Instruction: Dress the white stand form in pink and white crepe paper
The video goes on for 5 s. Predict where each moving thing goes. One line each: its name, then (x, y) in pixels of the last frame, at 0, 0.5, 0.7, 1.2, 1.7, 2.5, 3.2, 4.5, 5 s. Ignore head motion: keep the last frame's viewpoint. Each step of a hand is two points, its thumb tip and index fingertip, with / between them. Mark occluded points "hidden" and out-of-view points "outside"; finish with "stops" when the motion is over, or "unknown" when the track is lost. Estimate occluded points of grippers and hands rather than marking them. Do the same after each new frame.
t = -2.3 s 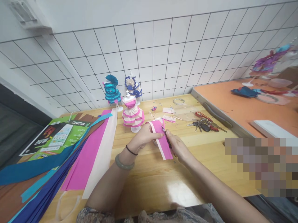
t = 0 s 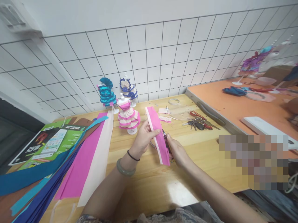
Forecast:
small dark thread snips: (167, 141) (169, 141) (169, 143) (167, 141) (166, 135) (167, 134) (166, 134) (166, 133) (167, 139)
left hand: (162, 130)/(157, 122) (158, 127)/(154, 118) (158, 126)/(154, 118) (161, 129)/(156, 120) (163, 131)/(158, 123) (166, 133)/(161, 125) (166, 133)/(162, 125) (167, 134)/(161, 125) (160, 126)/(158, 120)
right hand: (166, 133)/(163, 149) (170, 134)/(166, 147) (169, 136)/(167, 149) (168, 134)/(166, 149) (169, 132)/(159, 144) (166, 132)/(157, 139) (167, 131)/(161, 144) (167, 130)/(162, 140) (166, 134)/(168, 145)

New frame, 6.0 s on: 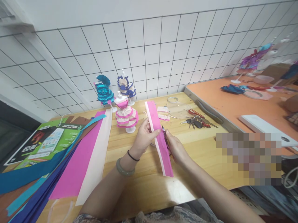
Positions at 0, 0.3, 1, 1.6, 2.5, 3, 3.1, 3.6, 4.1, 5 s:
right hand: (166, 130)/(166, 144) (165, 130)/(166, 144) (164, 130)/(160, 143) (164, 129)/(158, 140) (165, 130)/(163, 141) (165, 130)/(164, 143) (165, 130)/(164, 143) (166, 127)/(164, 141) (166, 127)/(165, 141) (166, 127)/(163, 142)

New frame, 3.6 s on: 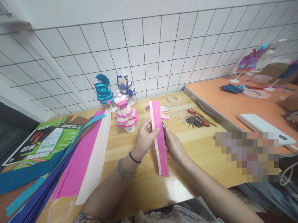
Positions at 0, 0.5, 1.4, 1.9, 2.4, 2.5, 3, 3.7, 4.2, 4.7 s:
pink and white crepe paper strip: (159, 138) (160, 139) (160, 139) (161, 139) (161, 138) (161, 138) (160, 137) (149, 130) (154, 132) (156, 132)
small dark thread snips: (165, 134) (165, 133) (165, 133) (165, 132) (165, 131) (164, 131) (167, 135) (185, 141) (166, 140) (166, 139)
left hand: (162, 128)/(159, 120) (162, 129)/(160, 122) (162, 128)/(160, 122) (162, 129)/(160, 122) (163, 129)/(160, 122) (162, 129)/(160, 122) (160, 128)/(159, 122) (148, 120)/(147, 118) (155, 125)/(155, 123) (158, 127)/(157, 121)
right hand: (166, 126)/(164, 140) (166, 126)/(165, 140) (166, 126)/(162, 141) (166, 126)/(158, 139) (165, 125)/(159, 137) (165, 126)/(161, 139) (156, 139)/(160, 141) (183, 137)/(184, 146) (167, 135)/(169, 148) (165, 131)/(165, 145)

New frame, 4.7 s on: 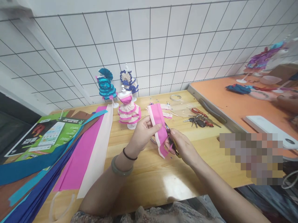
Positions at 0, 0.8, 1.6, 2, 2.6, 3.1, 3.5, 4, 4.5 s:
pink and white crepe paper strip: (160, 131) (160, 133) (161, 132) (161, 133) (160, 133) (161, 136) stops
small dark thread snips: (171, 138) (169, 134) (167, 130) (167, 128) (168, 130) (169, 128) stops
left hand: (163, 125)/(162, 119) (166, 126)/(163, 119) (166, 125)/(163, 121) (166, 126)/(163, 120) (164, 126)/(162, 119) (167, 129)/(165, 122) stops
right hand: (171, 129)/(170, 144) (167, 127)/(169, 139) (167, 126)/(169, 137) (167, 126)/(169, 137) (168, 126)/(169, 139) (169, 124)/(171, 137) (169, 122)/(170, 134) stops

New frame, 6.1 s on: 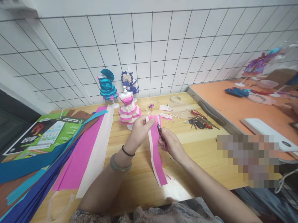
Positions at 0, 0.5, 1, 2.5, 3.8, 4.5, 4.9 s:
pink and white crepe paper strip: (156, 149) (155, 150) (152, 150) (152, 153) stops
left hand: (155, 119)/(153, 125) (154, 119)/(150, 123) (153, 118)/(148, 122) (154, 121)/(147, 126) (155, 122)/(149, 126) stops
right hand: (162, 128)/(163, 140) (161, 128)/(158, 136) (159, 129)/(159, 140) (159, 127)/(158, 138) stops

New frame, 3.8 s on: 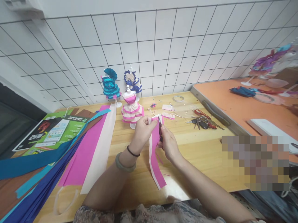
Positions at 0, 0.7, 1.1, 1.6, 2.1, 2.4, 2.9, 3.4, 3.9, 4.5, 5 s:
pink and white crepe paper strip: (155, 153) (155, 152) (155, 152) (159, 151) (158, 145) (157, 144) (157, 145) (156, 148) stops
small dark thread snips: (161, 131) (161, 131) (161, 130) (168, 127) (190, 130) (190, 131) (168, 128) (162, 130) (160, 129) stops
left hand: (158, 121)/(152, 126) (158, 121)/(152, 125) (158, 121)/(153, 125) (157, 119)/(152, 123) (155, 117)/(154, 116) (155, 116)/(153, 115) (157, 119)/(153, 122) stops
right hand: (161, 125)/(161, 136) (161, 125)/(161, 135) (161, 125)/(161, 135) (170, 122)/(166, 130) (189, 132)/(193, 127) (190, 133)/(192, 131) (169, 127)/(163, 128) (164, 127)/(161, 134) (162, 125)/(161, 135) stops

